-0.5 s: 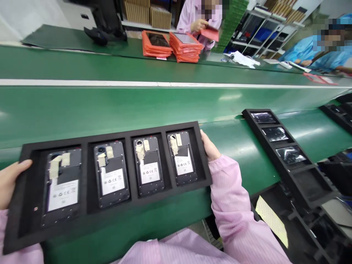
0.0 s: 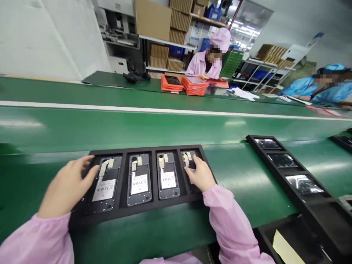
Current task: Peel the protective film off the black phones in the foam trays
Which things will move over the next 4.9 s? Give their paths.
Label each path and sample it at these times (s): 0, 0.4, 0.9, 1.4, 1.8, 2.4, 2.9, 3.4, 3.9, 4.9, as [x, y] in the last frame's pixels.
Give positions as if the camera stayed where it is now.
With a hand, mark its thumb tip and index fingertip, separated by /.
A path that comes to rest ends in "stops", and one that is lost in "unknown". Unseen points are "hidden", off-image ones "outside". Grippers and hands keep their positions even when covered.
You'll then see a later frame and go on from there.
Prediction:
black foam tray with four slots: [149, 183] [153, 177] stops
black phone with white battery label: [106, 185] [111, 180] [108, 181] [104, 182] [92, 184] [86, 181] [99, 180] [103, 180] stops
black phone with white battery label: [168, 175] [168, 176] [168, 176] [168, 176] [168, 176] [168, 176] [168, 176] [165, 178] [153, 179] [145, 171]
black phone with white battery label: [193, 171] [193, 167] [203, 162] [169, 170] [169, 169] [167, 168] [168, 169] [167, 169] [154, 174] [137, 171]
left hand: [97, 165]/[92, 157] [114, 168]/[102, 159] [111, 165]/[117, 162] [106, 169]/[110, 165] [93, 168]/[100, 162] [75, 155]/[89, 167] [101, 164]/[106, 165] stops
right hand: [188, 166]/[194, 155] [188, 162]/[200, 152] [190, 160]/[209, 145] [160, 167]/[177, 150] [159, 162]/[174, 149] [156, 160]/[171, 148] [158, 164]/[172, 148] [157, 165]/[174, 147] [137, 171]/[158, 144] [125, 172]/[145, 144]

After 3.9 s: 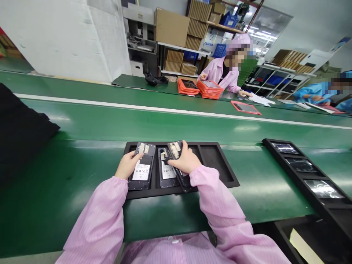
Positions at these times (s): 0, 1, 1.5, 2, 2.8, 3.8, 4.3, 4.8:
black phone with white battery label: [142, 166] [142, 164] [142, 166] [163, 153] [170, 160] hidden hidden [175, 155]
black phone with white battery label: [167, 168] [167, 164] [167, 161] [168, 154] [174, 161] hidden hidden [176, 159]
black phone with white battery label: [180, 170] [174, 163] [170, 159] [171, 152] [177, 160] hidden hidden [179, 160]
black phone with white battery label: [183, 165] [166, 162] [174, 157] [175, 151] [181, 159] hidden hidden [181, 162]
left hand: [145, 153]/[145, 155] [144, 153]/[144, 154] [145, 153]/[146, 154] [166, 143]/[167, 141] unknown
right hand: [170, 161]/[185, 140] [157, 162]/[173, 140] [162, 150]/[178, 138] [168, 144]/[181, 132] [170, 157]/[169, 142] unknown

